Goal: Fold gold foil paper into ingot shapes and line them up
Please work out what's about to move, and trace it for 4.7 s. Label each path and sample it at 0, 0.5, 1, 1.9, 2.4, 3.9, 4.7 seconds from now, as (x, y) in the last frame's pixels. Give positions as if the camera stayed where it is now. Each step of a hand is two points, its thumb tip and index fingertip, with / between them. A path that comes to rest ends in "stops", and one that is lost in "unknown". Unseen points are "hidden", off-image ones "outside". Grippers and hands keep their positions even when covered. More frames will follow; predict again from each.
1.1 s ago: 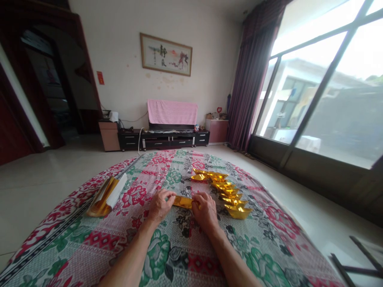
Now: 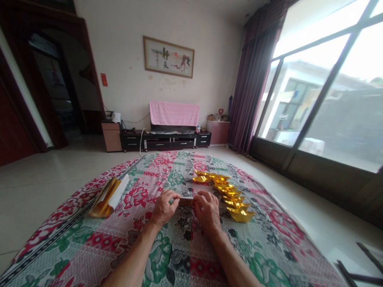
left hand: (178, 198)/(180, 199) (176, 198)/(178, 198) (174, 198)/(177, 197) (176, 203)/(183, 198) (180, 211)/(185, 211) (178, 203)/(182, 205) (177, 204)/(181, 205)
right hand: (198, 201)/(194, 199) (199, 200)/(195, 197) (198, 202)/(192, 199) (199, 209)/(195, 208) (198, 210)/(194, 205) (197, 205)/(197, 207) (199, 203)/(198, 208)

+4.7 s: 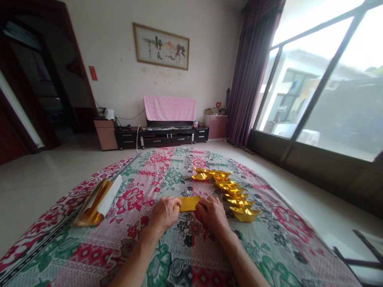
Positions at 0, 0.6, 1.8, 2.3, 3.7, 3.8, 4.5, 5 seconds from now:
left hand: (176, 206)/(180, 207) (176, 206)/(180, 206) (174, 204)/(176, 205) (173, 205)/(175, 206) (171, 209)/(175, 206) (173, 208)/(175, 206) stops

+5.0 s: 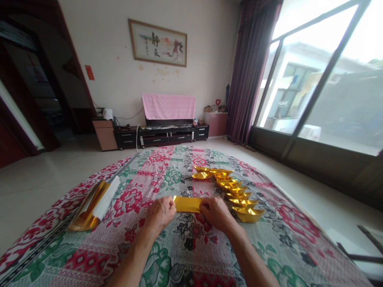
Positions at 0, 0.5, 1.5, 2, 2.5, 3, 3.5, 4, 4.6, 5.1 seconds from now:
left hand: (172, 205)/(172, 208) (172, 204)/(172, 208) (172, 205)/(174, 206) (172, 206)/(174, 206) (172, 206)/(176, 208) (172, 206)/(177, 208) (179, 205)/(177, 208) (188, 208)/(178, 208) (174, 208)/(175, 209) (166, 208)/(171, 199)

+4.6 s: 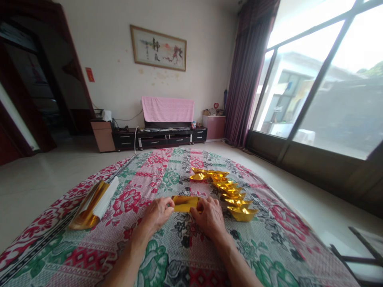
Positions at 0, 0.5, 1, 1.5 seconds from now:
left hand: (171, 208)/(173, 209) (164, 208)/(169, 199) (172, 203)/(173, 204) (171, 199)/(172, 200)
right hand: (194, 208)/(199, 210) (195, 208)/(199, 211) (199, 207)/(201, 210) (205, 207)/(203, 195)

